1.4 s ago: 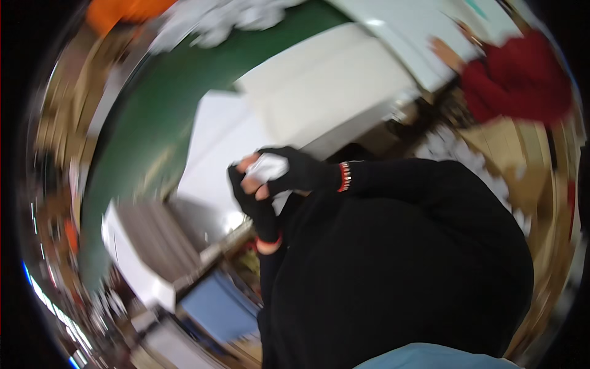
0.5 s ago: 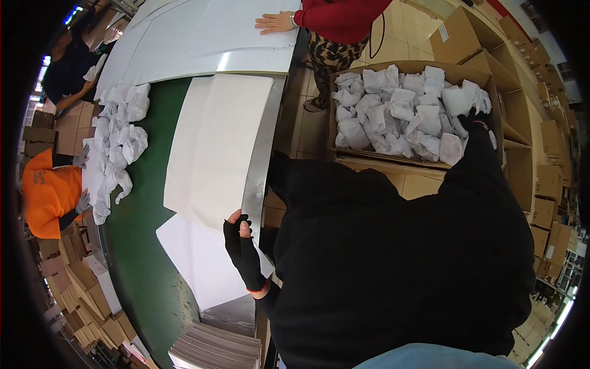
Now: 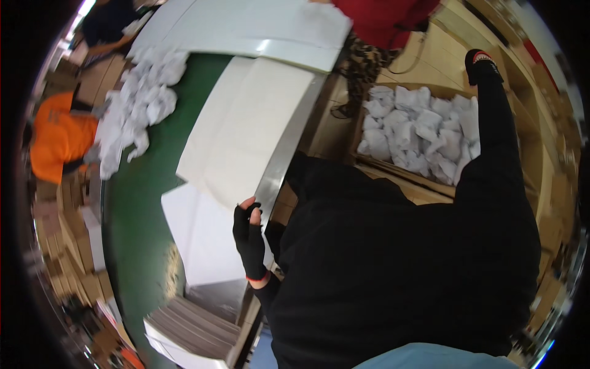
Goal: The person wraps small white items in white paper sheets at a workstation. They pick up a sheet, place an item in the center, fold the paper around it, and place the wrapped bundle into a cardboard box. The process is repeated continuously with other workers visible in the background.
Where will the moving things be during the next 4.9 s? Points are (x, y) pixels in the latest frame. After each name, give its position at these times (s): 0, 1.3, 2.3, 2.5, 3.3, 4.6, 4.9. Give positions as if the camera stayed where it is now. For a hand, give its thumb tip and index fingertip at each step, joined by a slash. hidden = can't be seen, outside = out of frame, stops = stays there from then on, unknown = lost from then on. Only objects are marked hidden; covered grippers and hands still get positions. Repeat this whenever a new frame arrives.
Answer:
cream paper sheet: (244, 129) (214, 150) (215, 239) (202, 237) (205, 256) (235, 230) (233, 229)
cream paper sheet: hidden (214, 140) (231, 135) (216, 201) (196, 265) (219, 254) (218, 253)
white wrapping paper sheet: (205, 235) (205, 235) (205, 235) (205, 235) (205, 235) (205, 235) (234, 240)
left hand: (257, 210)/(256, 199) (228, 199)/(206, 199) (203, 280)/(179, 274) (190, 273)/(172, 274) (219, 251)/(200, 248) (239, 251)/(232, 251) (230, 249)/(224, 249)
right hand: (470, 69)/(473, 58) (228, 212)/(214, 213) (241, 131)/(240, 127) (198, 168)/(196, 166) (244, 240)/(235, 238) (229, 226)/(217, 224) (250, 251)/(230, 253)

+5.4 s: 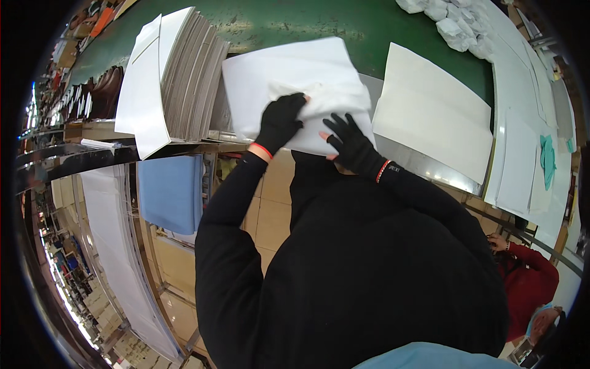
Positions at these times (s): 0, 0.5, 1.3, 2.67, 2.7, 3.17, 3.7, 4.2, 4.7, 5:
cream paper sheet: (309, 94) (328, 90) (314, 107) (331, 111) (330, 112) (332, 136) (340, 114) (338, 104) (333, 109) (331, 106)
cream paper sheet: hidden hidden hidden (337, 112) (337, 113) (334, 139) (343, 116) (339, 107) (334, 111) (332, 108)
white wrapping paper sheet: (304, 100) (301, 102) (302, 107) (347, 144) (347, 144) (338, 163) (345, 136) (370, 154) (370, 159) (365, 156)
left hand: (301, 123)/(308, 97) (313, 121)/(305, 105) (304, 117)/(298, 106) (338, 137)/(334, 121) (336, 137)/(334, 119) (334, 138)/(328, 111) (338, 98)/(339, 90) (343, 115)/(339, 109) (336, 131)/(324, 129) (334, 123)/(323, 124)
right hand: (332, 156)/(324, 131) (362, 99)/(365, 74) (334, 122)/(330, 87) (379, 134)/(379, 126) (379, 135)/(378, 127) (381, 152)/(374, 144) (377, 134)/(377, 119) (358, 112)/(361, 108) (353, 114)/(357, 107) (350, 117)/(355, 103)

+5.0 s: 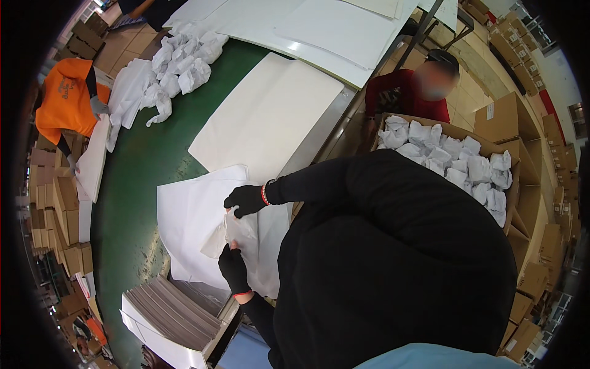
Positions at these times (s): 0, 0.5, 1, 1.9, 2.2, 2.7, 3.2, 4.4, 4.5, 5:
cream paper sheet: (222, 235) (225, 234) (227, 222) hidden hidden hidden hidden hidden hidden hidden
white wrapping paper sheet: (256, 240) (256, 248) (244, 238) (234, 239) (232, 234) (235, 229) (228, 227) (208, 221) (201, 223) (188, 215)
loose white paper sheets: (192, 220) (192, 220) (192, 220) (192, 220) (192, 220) (192, 220) (192, 220) (222, 241) (219, 236) (193, 234)
left hand: (234, 241)/(235, 246) (234, 231)/(238, 235) (227, 237)/(219, 237) (223, 245)/(223, 237) (218, 239)/(221, 237) (239, 243)/(216, 236) (237, 241)/(218, 241) (198, 237)/(196, 230) (191, 236)/(191, 231) (192, 228)/(196, 225)
right hand: (236, 222)/(228, 210) (248, 234)/(228, 233) (251, 232)/(234, 233) (236, 239)/(222, 240) (247, 235)/(220, 236) (255, 235)/(222, 236) (254, 237)/(211, 232) (253, 241)/(225, 226) (240, 243)/(214, 222) (193, 227)/(195, 207)

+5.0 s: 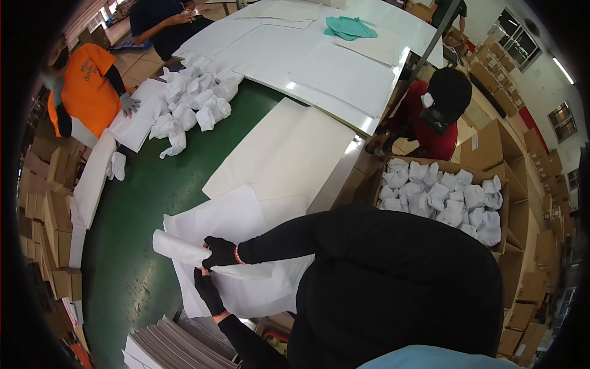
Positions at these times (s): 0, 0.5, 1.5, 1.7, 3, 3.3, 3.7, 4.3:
white wrapping paper sheet: (198, 255) (250, 243) (281, 287) (273, 285) (274, 285) (292, 296) (264, 287) (255, 279)
left hand: (204, 268)/(206, 265) (231, 291)/(199, 279) (256, 284)/(231, 270) (250, 291)/(227, 286) (273, 292)/(253, 291) (268, 312)/(259, 290) (255, 304)/(247, 291) (260, 286)/(246, 286)
right hand: (206, 268)/(206, 248) (263, 242)/(247, 231) (306, 278)/(279, 274) (305, 274)/(283, 268) (313, 280)/(301, 262) (334, 291)/(316, 288) (283, 260)/(262, 249) (267, 283)/(248, 258)

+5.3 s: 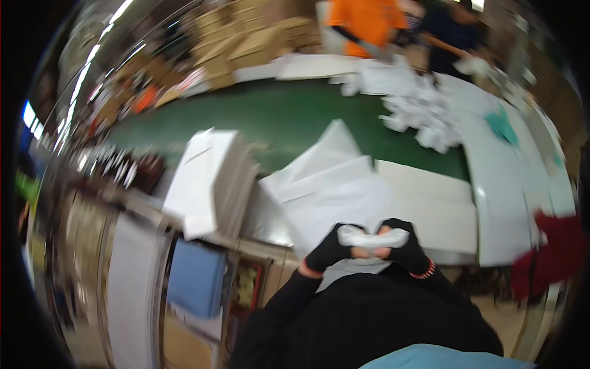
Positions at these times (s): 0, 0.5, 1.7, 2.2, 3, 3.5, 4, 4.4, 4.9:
white wrapping paper sheet: (372, 239) (373, 234) (371, 237) (354, 218) (368, 221) (379, 227) (339, 230) (336, 232) (476, 268)
left hand: (367, 255)/(364, 246) (374, 243)/(372, 231) (369, 220)/(375, 218) (336, 207)/(344, 206) (369, 218)/(364, 205) (318, 209)/(304, 193) unknown
right hand: (375, 253)/(382, 240) (375, 256)/(385, 239) (384, 196)/(378, 182) (348, 238)/(355, 211) (357, 245)/(358, 216) (372, 241)/(369, 226) (333, 245)/(330, 232) (331, 243)/(326, 232) (468, 276)/(480, 266)

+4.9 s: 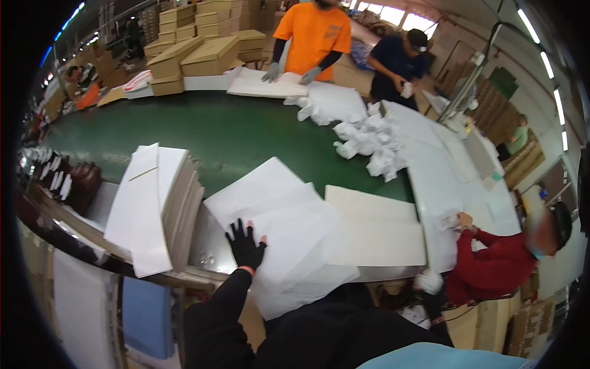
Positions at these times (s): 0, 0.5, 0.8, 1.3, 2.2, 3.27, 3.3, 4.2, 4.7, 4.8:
white wrapping paper sheet: (428, 281) outside outside outside hidden hidden hidden hidden hidden hidden
left hand: (266, 237)/(250, 220) (263, 236)/(249, 219) (252, 232)/(239, 217) (248, 234)/(234, 219) outside (207, 217)/(198, 202) (186, 182)/(177, 168) (274, 259)/(260, 241) (262, 245)/(246, 229) (253, 235)/(233, 219)
right hand: (421, 289)/(431, 279) (431, 324)/(438, 320) (423, 365)/(430, 364) outside outside (359, 303)/(365, 302) (360, 302)/(365, 302) (363, 255)/(370, 253) (373, 250)/(375, 246) (375, 246)/(377, 245)

